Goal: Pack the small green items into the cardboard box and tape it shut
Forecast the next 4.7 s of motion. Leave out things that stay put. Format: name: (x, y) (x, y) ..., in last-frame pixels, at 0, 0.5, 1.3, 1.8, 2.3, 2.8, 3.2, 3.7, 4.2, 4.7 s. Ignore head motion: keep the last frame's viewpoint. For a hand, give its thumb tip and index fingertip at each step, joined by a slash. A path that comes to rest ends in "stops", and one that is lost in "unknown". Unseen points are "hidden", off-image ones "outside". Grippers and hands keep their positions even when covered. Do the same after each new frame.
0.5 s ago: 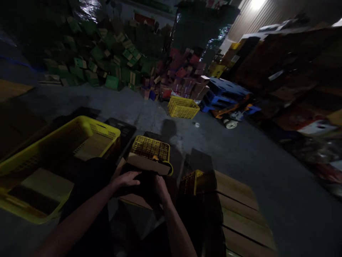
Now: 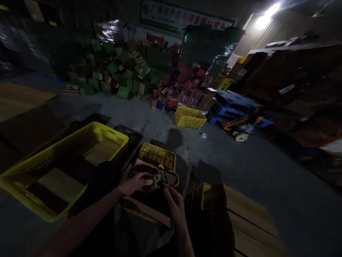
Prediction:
left hand: (151, 180)/(153, 176) (153, 181)/(154, 181) (146, 177)/(146, 176) (148, 180)/(145, 180) (147, 179)/(144, 179) (148, 180)/(145, 179) (147, 185)/(149, 180) (147, 186)/(150, 177) (148, 183)/(149, 177) (149, 187)/(151, 177)

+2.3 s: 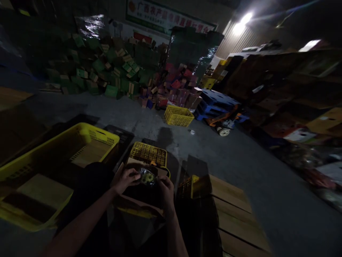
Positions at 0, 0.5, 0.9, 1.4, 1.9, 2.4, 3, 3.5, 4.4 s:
left hand: (140, 175)/(137, 175) (141, 175)/(138, 175) (140, 180)/(141, 176) (140, 181)/(143, 173) (141, 178)/(141, 173) (142, 182)/(144, 172) (142, 179)/(144, 175) (141, 175)/(141, 174) (138, 171)/(142, 175)
right hand: (158, 180)/(159, 180) (155, 181)/(151, 178) (155, 181)/(152, 176) (154, 182)/(153, 178) (155, 182)/(154, 178) (155, 182)/(155, 182) (154, 182)/(154, 180) (156, 179)/(156, 180) (154, 182)/(155, 182)

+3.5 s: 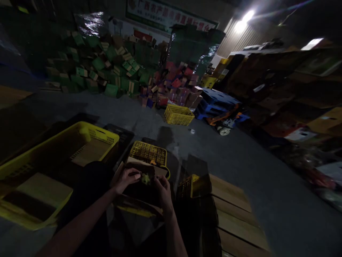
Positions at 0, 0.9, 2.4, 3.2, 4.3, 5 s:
left hand: (141, 174)/(141, 173) (138, 170)/(142, 174) (143, 185)/(145, 176) (144, 189)/(148, 179) (142, 183)/(143, 180) (140, 175)/(138, 176)

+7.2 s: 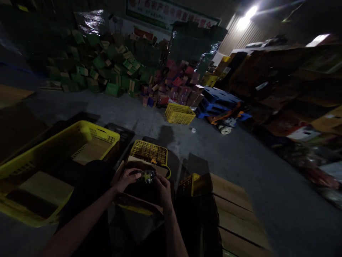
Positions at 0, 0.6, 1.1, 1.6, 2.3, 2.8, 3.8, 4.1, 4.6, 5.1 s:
left hand: (141, 173)/(141, 171) (141, 171)/(139, 175) (143, 181)/(145, 175) (143, 181)/(145, 174) (143, 178)/(142, 170) (143, 180)/(145, 172) (144, 185)/(148, 174) (143, 185)/(147, 176) (144, 182)/(146, 177) (142, 179)/(145, 171)

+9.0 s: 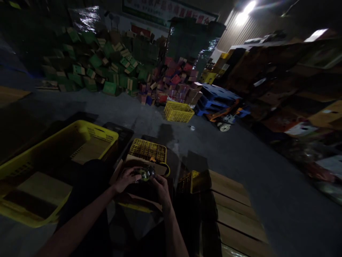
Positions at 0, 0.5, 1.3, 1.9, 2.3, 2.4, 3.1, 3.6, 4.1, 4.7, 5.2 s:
left hand: (140, 175)/(142, 168) (140, 178)/(142, 167) (140, 173)/(140, 169) (136, 169)/(142, 165) (139, 172)/(140, 168) (139, 170)/(139, 167) (139, 173)/(138, 166) (138, 171)/(137, 166) (139, 173)/(138, 166) stops
right hand: (151, 177)/(149, 178) (151, 177)/(150, 176) (151, 177)/(152, 168) (153, 175)/(152, 171) (152, 175)/(150, 173) (150, 176)/(149, 172) (150, 176)/(147, 177) (150, 176)/(149, 181) (150, 177)/(149, 176) stops

